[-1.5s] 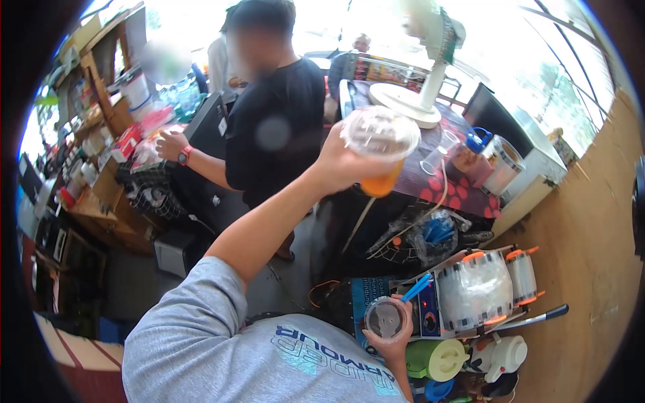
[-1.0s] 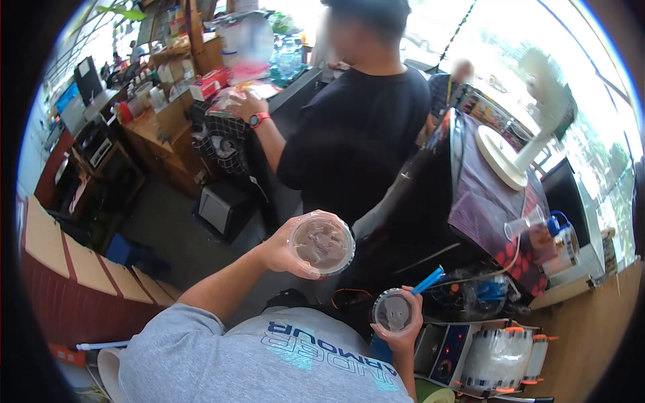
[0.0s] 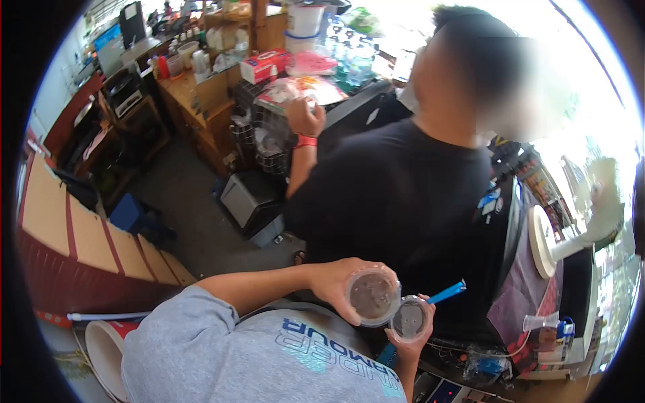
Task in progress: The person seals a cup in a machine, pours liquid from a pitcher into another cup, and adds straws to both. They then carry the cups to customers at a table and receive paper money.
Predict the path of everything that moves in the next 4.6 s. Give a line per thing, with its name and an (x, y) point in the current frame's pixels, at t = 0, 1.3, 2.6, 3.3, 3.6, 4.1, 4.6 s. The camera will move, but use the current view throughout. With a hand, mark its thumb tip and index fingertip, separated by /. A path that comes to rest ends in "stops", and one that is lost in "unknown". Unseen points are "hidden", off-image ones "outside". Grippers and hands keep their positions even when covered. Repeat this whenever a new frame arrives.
sealed cup of iced amber tea: (373, 296) (434, 240) (458, 130) (477, 118) (477, 119) (472, 113) (467, 109)
sealed cup of dark tea: (409, 319) (429, 328) (449, 189) (474, 143) (473, 146) (475, 139) (475, 133)
bunch of blue straws: (446, 293) (453, 299) (469, 181) (487, 146) (488, 152) (490, 144) (490, 135)
left hand: (354, 328)/(395, 288) (432, 260)/(444, 218) (459, 131)/(466, 129) (473, 116)/(480, 125) (470, 116)/(482, 126) (466, 110)/(476, 120) (461, 106)/(472, 114)
right hand: (383, 329)/(414, 301) (410, 341)/(436, 312) (434, 189)/(454, 182) (463, 140)/(478, 141) (463, 141)/(478, 146) (465, 135)/(480, 139) (465, 129)/(477, 131)

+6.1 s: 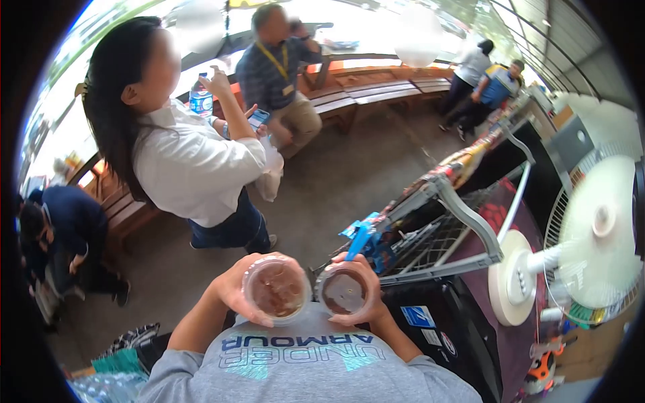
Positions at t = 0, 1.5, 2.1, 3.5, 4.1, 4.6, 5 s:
sealed cup of iced amber tea: (276, 289) (233, 176) (212, 141) (391, 57) (418, 50) (421, 49) (432, 48)
sealed cup of dark tea: (344, 291) (284, 192) (257, 139) (412, 63) (433, 57) (439, 50) (445, 47)
bunch of blue straws: (358, 243) (305, 157) (276, 111) (424, 60) (442, 56) (445, 48) (450, 45)
left hand: (267, 330)/(300, 283) (217, 203)/(249, 174) (199, 159)/(226, 138) (388, 59)/(395, 60) (418, 50)/(421, 52) (423, 49)/(422, 51) (433, 49)/(433, 49)
right hand: (330, 317)/(335, 267) (265, 213)/(285, 174) (241, 156)/(261, 125) (404, 64)/(414, 61) (428, 56)/(434, 57) (435, 49)/(439, 50) (442, 47)/(445, 46)

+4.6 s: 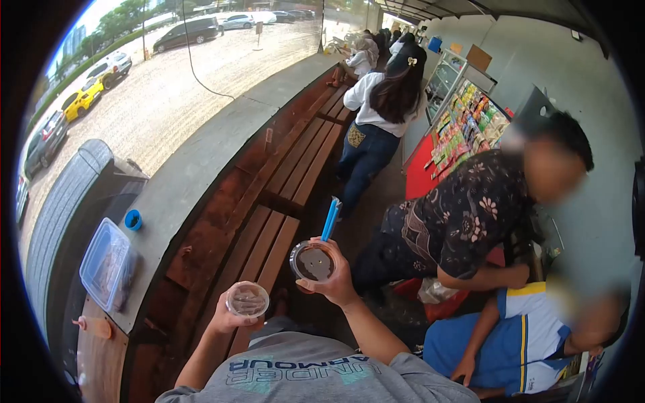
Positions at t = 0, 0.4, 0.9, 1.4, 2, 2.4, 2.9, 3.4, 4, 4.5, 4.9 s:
sealed cup of iced amber tea: (248, 301) (280, 179) (329, 134) (374, 94) (397, 71) (403, 66) (403, 59) (406, 55) (402, 51) stops
sealed cup of dark tea: (313, 262) (323, 148) (361, 122) (393, 95) (408, 73) (410, 61) (410, 56) (411, 53) (407, 49) stops
bunch of blue straws: (331, 219) (332, 122) (365, 109) (397, 89) (412, 69) (413, 57) (413, 53) (413, 51) (409, 47) stops
left hand: (256, 323)/(256, 289) (283, 193)/(286, 173) (333, 140)/(331, 133) (377, 97)/(375, 96) (396, 72)/(401, 74) (403, 66)/(405, 68) (403, 58)/(405, 61) (405, 55)/(407, 57) (402, 51)/(403, 52) stops
right hand: (300, 283)/(312, 242) (313, 163)/(319, 137) (358, 130)/(359, 116) (390, 99)/(393, 92) (403, 73)/(408, 71) (409, 62)/(410, 60) (408, 56)/(410, 56) (409, 54)/(411, 53) (406, 50)/(408, 48) stops

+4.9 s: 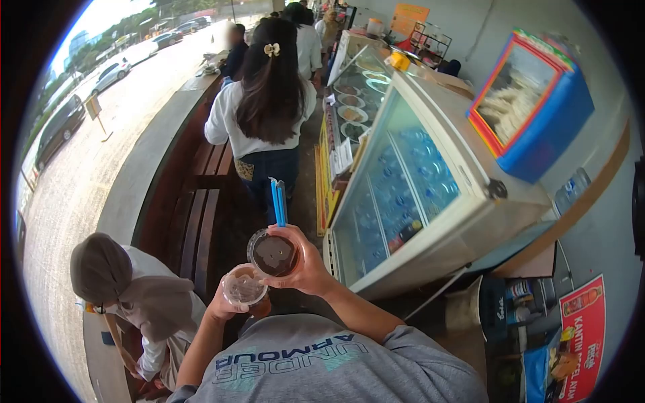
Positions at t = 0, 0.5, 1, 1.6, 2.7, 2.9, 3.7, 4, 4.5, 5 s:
sealed cup of iced amber tea: (246, 288) (249, 140) (271, 88) (272, 64) (293, 42) (290, 42) (278, 41) (272, 39) (267, 37) (277, 38)
sealed cup of dark tea: (273, 253) (274, 118) (286, 72) (289, 61) (304, 42) (301, 40) (290, 36) (284, 33) (280, 30) (292, 32)
bunch of blue straws: (278, 203) (285, 96) (289, 61) (293, 53) (307, 38) (305, 36) (293, 33) (288, 29) (284, 26) (295, 29)
left hand: (249, 312)/(256, 269) (246, 148)/(260, 138) (272, 90)/(276, 90) (273, 66)/(276, 65) (295, 43)/(296, 43) (291, 43)/(292, 43) (280, 42)/(280, 42) (274, 40)/(274, 40) (270, 37)/(269, 38) (279, 38)/(277, 39)
right hand: (265, 285)/(270, 232) (261, 131)/(276, 108) (280, 78)/(286, 68) (285, 64)/(289, 58) (301, 44)/(304, 41) (298, 42)/(302, 39) (288, 38)/(290, 35) (281, 34)/(285, 31) (278, 31)/(281, 29) (290, 33)/(292, 32)

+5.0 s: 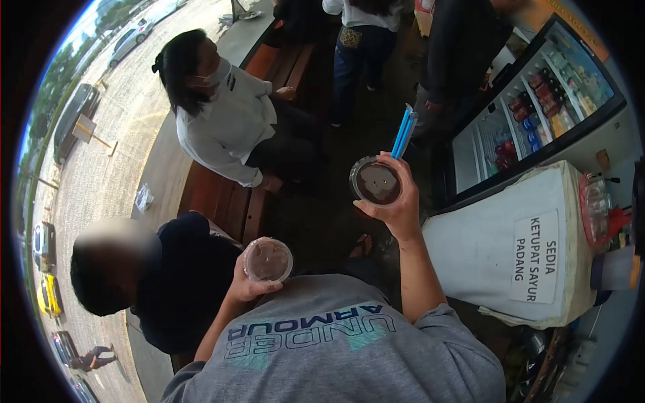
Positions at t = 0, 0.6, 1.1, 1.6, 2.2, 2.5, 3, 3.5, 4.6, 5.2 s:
sealed cup of iced amber tea: (268, 261) (323, 138) (317, 54) (347, 10) outside outside outside outside outside outside
sealed cup of dark tea: (376, 182) (376, 40) outside outside outside outside outside outside outside outside
bunch of blue straws: (403, 133) (386, 15) outside outside outside outside outside outside outside outside
left hand: (281, 288)/(275, 244) (341, 152)/(323, 130) (332, 58)/(315, 53) (354, 12)/(346, 12) outside outside outside outside outside outside
right hand: (357, 205)/(380, 159) (366, 50)/(375, 29) outside outside outside outside outside outside outside outside

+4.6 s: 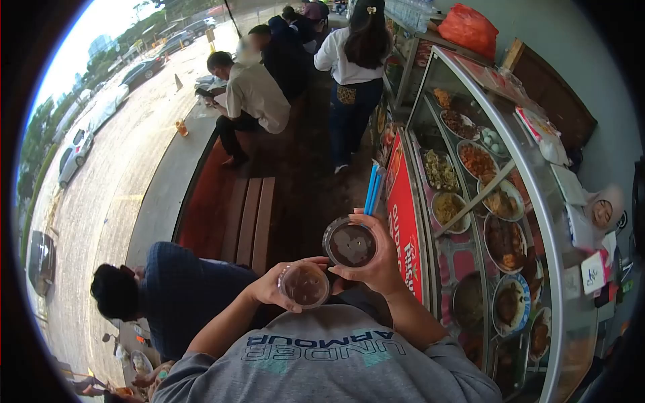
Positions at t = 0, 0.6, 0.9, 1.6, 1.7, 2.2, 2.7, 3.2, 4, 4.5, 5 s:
sealed cup of iced amber tea: (303, 285) (313, 81) (314, 54) (334, 28) (334, 26) (330, 22) (321, 20) (315, 18) (306, 17) (305, 17) (300, 20)
sealed cup of dark tea: (350, 243) (325, 58) (325, 38) (339, 18) (338, 17) (333, 14) (326, 14) (319, 14) (311, 15) stops
bunch of blue straws: (374, 188) (329, 42) (329, 28) (340, 11) (340, 11) (334, 9) (325, 10) (316, 12) (307, 14) stops
left hand: (303, 314)/(323, 272) (313, 86)/(319, 80) (314, 55)/(320, 54) (336, 29)/(337, 28) (337, 26)/(336, 26) (332, 22)/(331, 22) (325, 20)/(321, 21) (320, 17)/(314, 18) (311, 16)/(304, 19) (310, 17)/(302, 18) (304, 19)/(297, 20)
right hand: (333, 272)/(354, 216) (321, 66)/(326, 51) (321, 44)/(325, 34) (337, 21)/(339, 16) (337, 20)/(338, 15) (333, 17)/(332, 13) (327, 15)/(325, 13) (321, 15)/(317, 13) (313, 16)/(308, 15) stops

